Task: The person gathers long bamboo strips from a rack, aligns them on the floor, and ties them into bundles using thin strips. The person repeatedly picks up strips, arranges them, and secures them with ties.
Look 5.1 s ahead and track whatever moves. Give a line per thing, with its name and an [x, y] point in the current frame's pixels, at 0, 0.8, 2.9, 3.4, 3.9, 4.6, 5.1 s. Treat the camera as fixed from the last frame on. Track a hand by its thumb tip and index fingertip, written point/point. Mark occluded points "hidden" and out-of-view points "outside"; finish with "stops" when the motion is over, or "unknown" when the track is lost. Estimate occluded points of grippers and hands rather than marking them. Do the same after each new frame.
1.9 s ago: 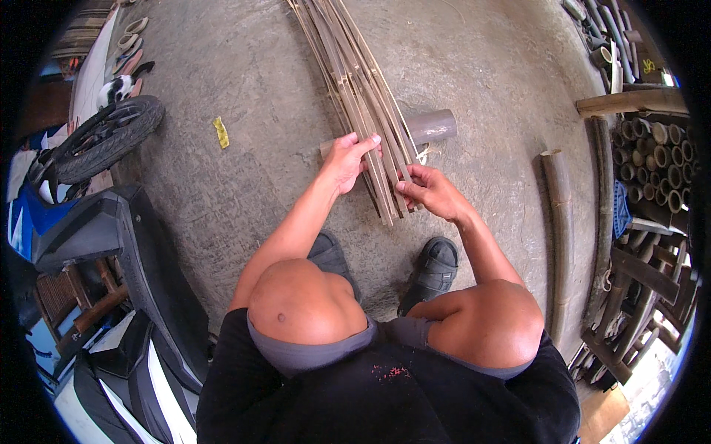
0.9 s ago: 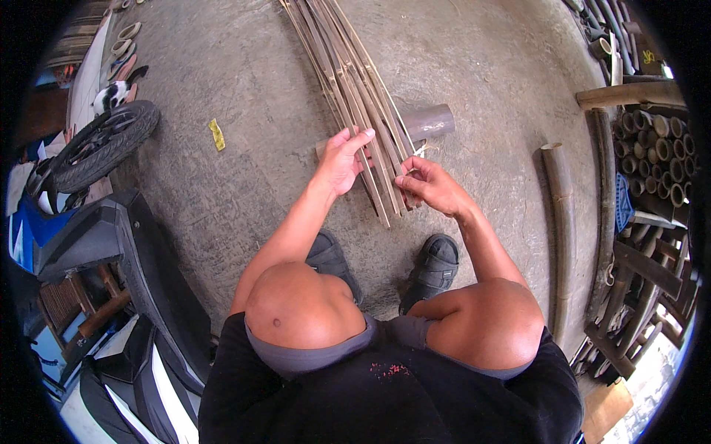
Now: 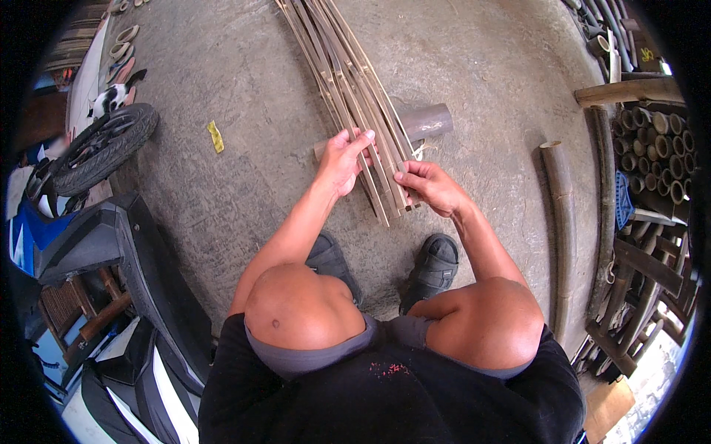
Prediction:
bundle of long bamboo strips: [349, 83] [313, 24] [296, 18] [305, 13] [311, 18] stops
left hand: [370, 132]/[369, 134] [393, 120]/[394, 89] [375, 125]/[379, 117] [382, 124]/[383, 118] [392, 137]/[392, 133] [394, 137]/[394, 129] [376, 119]/[379, 113]
right hand: [395, 176]/[395, 183] [398, 166]/[380, 173] [490, 115]/[478, 117] [469, 130]/[458, 132] [470, 134]/[460, 138] [414, 168]/[409, 159] [544, 125]/[543, 119]

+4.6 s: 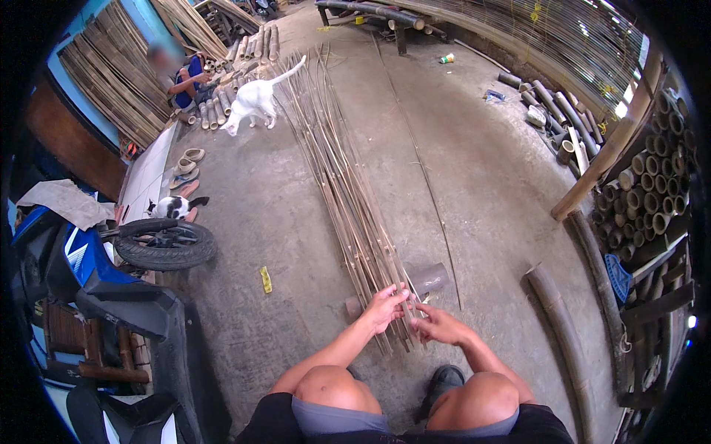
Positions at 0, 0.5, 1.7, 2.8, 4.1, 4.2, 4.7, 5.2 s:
bundle of long bamboo strips: [349, 200] [352, 200] [342, 197] [338, 196] [370, 239] [365, 242] [369, 249] [369, 251]
long curved bamboo strip: hidden [479, 166] [450, 155] [479, 145] [477, 223] stops
left hand: [407, 291]/[408, 285] [393, 278]/[396, 274] [379, 276]/[383, 271] [374, 274]/[378, 275] [397, 298]/[390, 292] [398, 298]/[386, 291] [403, 313]/[398, 314] [400, 304]/[396, 305]
right hand: [421, 313]/[419, 307] [519, 255]/[520, 250] [557, 313]/[556, 305] [591, 231]/[588, 221] [441, 308]/[440, 299] [437, 303]/[435, 295] [416, 332]/[411, 323] [421, 323]/[416, 321]

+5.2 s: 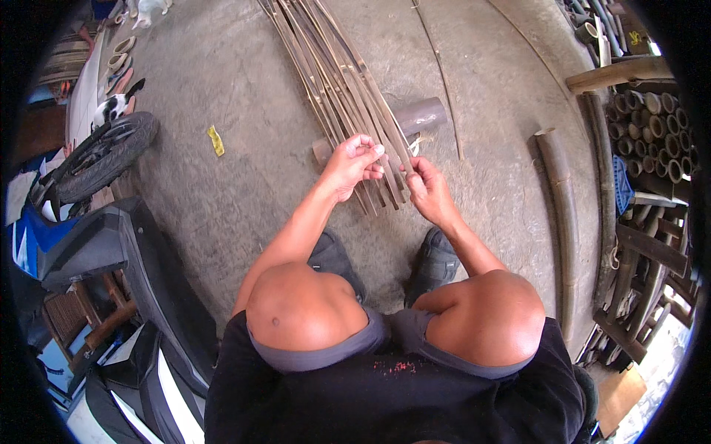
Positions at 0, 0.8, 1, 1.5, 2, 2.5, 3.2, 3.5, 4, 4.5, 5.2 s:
left hand: [382, 147]/[376, 150] [338, 154]/[329, 139] [348, 152]/[329, 135] [343, 152]/[326, 127] [354, 154]/[356, 141] [385, 153]/[386, 143] [372, 141]/[355, 123] [371, 136]/[359, 127] [370, 139]/[366, 139] [377, 138]/[379, 138] [366, 140]/[356, 131]
right hand: [411, 174]/[404, 171] [398, 186]/[396, 190] [406, 178]/[405, 182] [437, 168]/[435, 171] [451, 165]/[451, 170] [442, 168]/[440, 173] [432, 155]/[432, 161] [432, 159]/[429, 164] [404, 189]/[402, 192] [402, 192]/[404, 195] [428, 183]/[428, 180]

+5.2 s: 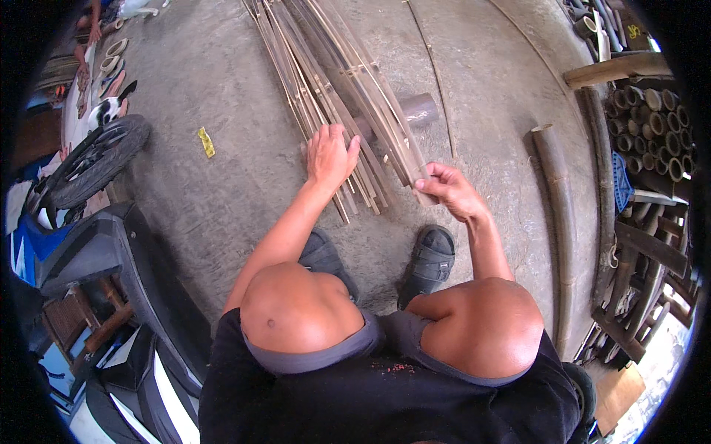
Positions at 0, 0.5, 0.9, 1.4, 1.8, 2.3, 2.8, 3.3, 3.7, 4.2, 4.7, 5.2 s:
bundle of long bamboo strips: [336, 80] [328, 81] [330, 79] [326, 82] [323, 80] [296, 37] [297, 33] [302, 34] [285, 30] [291, 25] [292, 30] [297, 26]
long curved bamboo strip: hidden hidden hidden hidden hidden hidden hidden hidden hidden outside [485, 4] outside
left hand: [356, 139]/[345, 130] [359, 137]/[342, 121] [358, 134]/[347, 123] [360, 138]/[355, 133] [371, 147]/[371, 144] [354, 135]/[361, 120] [374, 153]/[378, 149] [377, 155]/[381, 151] [377, 157]/[383, 152] [354, 129]/[363, 107] [364, 142]/[372, 132] [361, 137]/[372, 132]
right hand: [419, 183]/[419, 180] [386, 193]/[386, 192] [389, 192]/[388, 189] [388, 196]/[389, 192] [387, 198]/[391, 200] [453, 156]/[452, 151] [467, 168]/[466, 169] [468, 146]/[463, 147] [450, 140]/[464, 128] [483, 129]/[485, 119] [549, 144]/[551, 137] [602, 100]/[602, 96]

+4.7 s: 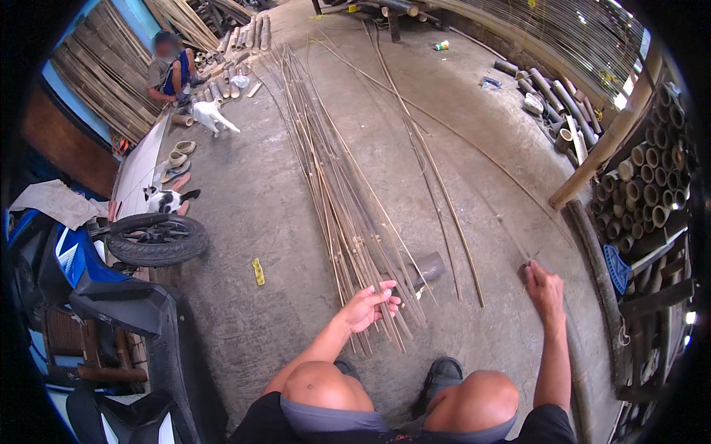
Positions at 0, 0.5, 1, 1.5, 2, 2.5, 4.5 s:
bundle of long bamboo strips: [339, 200] [343, 198] [343, 200] [341, 201] [335, 201] [337, 203] [362, 246]
long curved bamboo strip: [467, 178] [490, 136] [508, 189] stops
thin pale bamboo strip: hidden hidden hidden [391, 181] [400, 182] [431, 180] [435, 219]
left hand: [387, 292]/[393, 285] [385, 287]/[393, 284] [385, 287]/[394, 284] [376, 285]/[384, 281] [367, 285]/[372, 285] [376, 285]/[379, 286] [404, 300]/[399, 305]
right hand: [529, 269]/[530, 263] [573, 210]/[573, 205] [413, 294]/[413, 275] [454, 305]/[456, 289] [447, 293]/[445, 286] [461, 274]/[461, 269] [425, 320]/[420, 312]

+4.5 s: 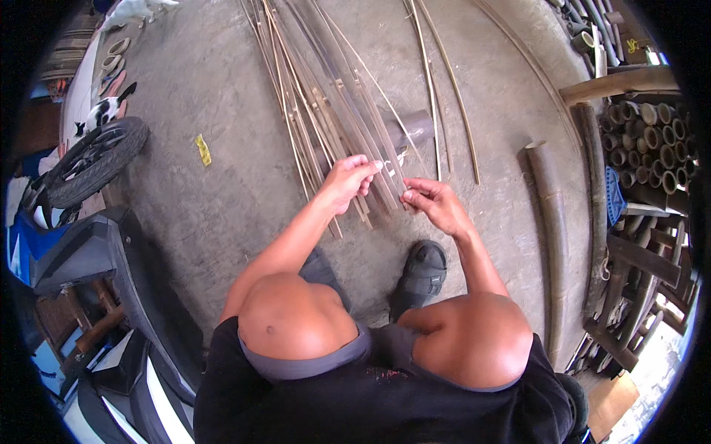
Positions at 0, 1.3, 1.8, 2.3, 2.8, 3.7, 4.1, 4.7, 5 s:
bundle of long bamboo strips: [325, 94] [318, 89] [323, 89] [316, 87] [318, 87] [317, 84] [311, 86] [316, 85] [322, 85]
left hand: [382, 163]/[375, 170] [372, 171]/[378, 169] [371, 169]/[377, 170] [359, 148]/[380, 165] [361, 159]/[367, 168] [370, 158]/[375, 168] [339, 162]/[330, 164] [354, 153]/[352, 162] [313, 152]/[301, 161]
right hand: [408, 192]/[402, 180] [415, 178]/[416, 175] [403, 200]/[399, 195] [384, 204]/[382, 201] [403, 198]/[403, 156] [385, 200]/[385, 199] [401, 191]/[402, 194] [376, 204]/[372, 202] [414, 187]/[410, 187]

